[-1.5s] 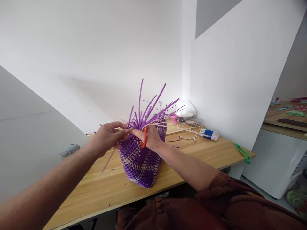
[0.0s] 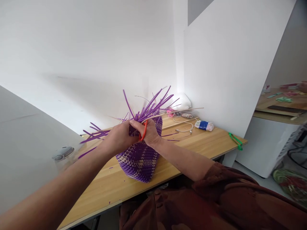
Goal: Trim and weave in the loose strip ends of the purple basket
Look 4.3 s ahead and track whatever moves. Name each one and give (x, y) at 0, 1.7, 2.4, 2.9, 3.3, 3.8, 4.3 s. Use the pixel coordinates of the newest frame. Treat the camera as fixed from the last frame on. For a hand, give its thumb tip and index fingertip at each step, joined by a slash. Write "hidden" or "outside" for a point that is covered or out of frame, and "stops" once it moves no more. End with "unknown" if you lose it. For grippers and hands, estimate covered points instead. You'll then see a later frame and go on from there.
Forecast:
orange-handled pliers: (144, 130) (140, 124) (146, 127) (147, 132) (147, 125) (145, 115) (160, 119)
right hand: (130, 121)/(137, 130) (136, 129)/(140, 129) (141, 133)/(141, 131) (140, 135)/(138, 132) (139, 132)/(143, 130) (136, 110)/(139, 118) (153, 104)/(146, 120)

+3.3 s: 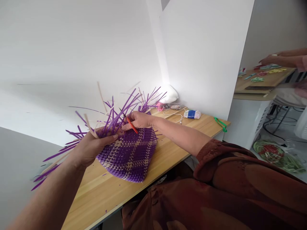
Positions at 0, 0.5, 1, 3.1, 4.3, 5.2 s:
purple woven basket: (129, 152) (128, 152) (129, 154) (132, 158) (127, 158) (130, 155)
orange-handled pliers: (131, 125) (128, 114) (142, 116) (113, 117) (134, 141) (136, 127)
left hand: (121, 135)/(121, 132) (118, 137)/(119, 131) (122, 133)/(120, 130) (124, 125)/(124, 133) (115, 121)/(120, 127) (121, 116)/(122, 118)
right hand: (123, 133)/(128, 130) (117, 110)/(122, 118) (130, 101)/(126, 119) (103, 126)/(107, 118) (130, 143)/(141, 144) (128, 127)/(138, 131)

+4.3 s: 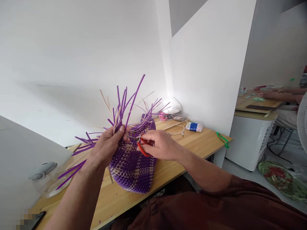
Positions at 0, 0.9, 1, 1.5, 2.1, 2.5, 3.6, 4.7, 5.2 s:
orange-handled pliers: (141, 146) (143, 133) (144, 133) (140, 132) (141, 128) (140, 130) (143, 132) (168, 135) (164, 136)
left hand: (127, 127)/(129, 132) (132, 122)/(131, 124) (132, 123)/(130, 125) (130, 122)/(130, 126) (134, 124)/(130, 133) (135, 123)/(130, 132) (137, 126)/(134, 133) (136, 130)/(130, 131) (137, 131)/(130, 133)
right hand: (138, 148)/(147, 150) (137, 133)/(144, 138) (137, 132)/(143, 137) (135, 132)/(139, 137) (134, 125)/(139, 133) (134, 127)/(139, 135) (137, 126)/(138, 133) (162, 138)/(175, 134) (158, 140)/(173, 134)

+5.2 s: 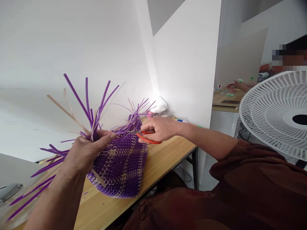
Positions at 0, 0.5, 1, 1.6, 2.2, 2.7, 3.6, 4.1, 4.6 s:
orange-handled pliers: (146, 137) (146, 137) (147, 137) (147, 138) (140, 133) (113, 124) (125, 137) (119, 143) (123, 143)
left hand: (117, 135)/(110, 138) (117, 135)/(110, 138) (117, 136)/(110, 138) (118, 136)/(111, 139) (117, 131)/(114, 133) (116, 138)/(111, 137) (112, 127)/(106, 140) (113, 128)/(106, 142) (114, 129)/(108, 141)
right hand: (141, 141)/(155, 133) (141, 141)/(155, 133) (141, 143)/(156, 134) (141, 143)/(156, 135) (129, 140)/(140, 138) (100, 131)/(110, 130) (117, 134)/(123, 139) (109, 143)/(120, 149) (115, 140)/(122, 149)

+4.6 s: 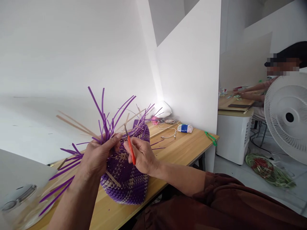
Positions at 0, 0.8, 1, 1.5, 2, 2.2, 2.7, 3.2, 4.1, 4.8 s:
orange-handled pliers: (130, 148) (132, 149) (136, 146) (153, 146) (150, 147) (150, 147) (151, 146) (142, 141) (133, 146) (128, 146)
left hand: (123, 134)/(117, 145) (124, 135)/(116, 149) (124, 135)/(115, 149) (128, 141)/(123, 143) (129, 142)/(124, 145) (129, 142)/(123, 145) (129, 142)/(123, 145) (125, 135)/(123, 140) (120, 130)/(119, 140) (123, 131)/(118, 144)
right hand: (123, 144)/(130, 154) (124, 147)/(130, 154) (129, 145)/(135, 153) (147, 151)/(159, 149) (144, 150)/(157, 147) (144, 151)/(158, 148) (145, 150)/(160, 144) (133, 144)/(142, 147) (125, 141)/(130, 150) (123, 137)/(121, 150)

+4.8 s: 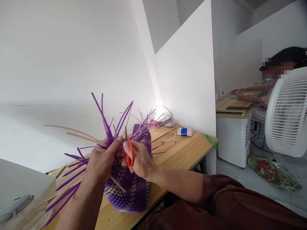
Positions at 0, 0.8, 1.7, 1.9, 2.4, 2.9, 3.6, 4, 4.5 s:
purple woven basket: (128, 180) (128, 179) (129, 174) (129, 174) (129, 174) (129, 175) stops
orange-handled pliers: (129, 151) (131, 151) (154, 148) (154, 148) (154, 149) (155, 150) (130, 129) (139, 131) (132, 152)
left hand: (124, 137)/(119, 150) (126, 138)/(118, 150) (129, 145)/(123, 149) (130, 146)/(124, 150) (132, 148)/(125, 152) (131, 148)/(125, 152) (131, 146)/(127, 145) (123, 136)/(121, 145) (122, 135)/(122, 141)
right hand: (124, 142)/(122, 155) (125, 144)/(128, 155) (148, 153)/(159, 150) (148, 152)/(161, 146) (149, 156)/(163, 147) (149, 157)/(163, 147) (121, 135)/(126, 134) (129, 133)/(134, 136) (123, 150)/(130, 157)

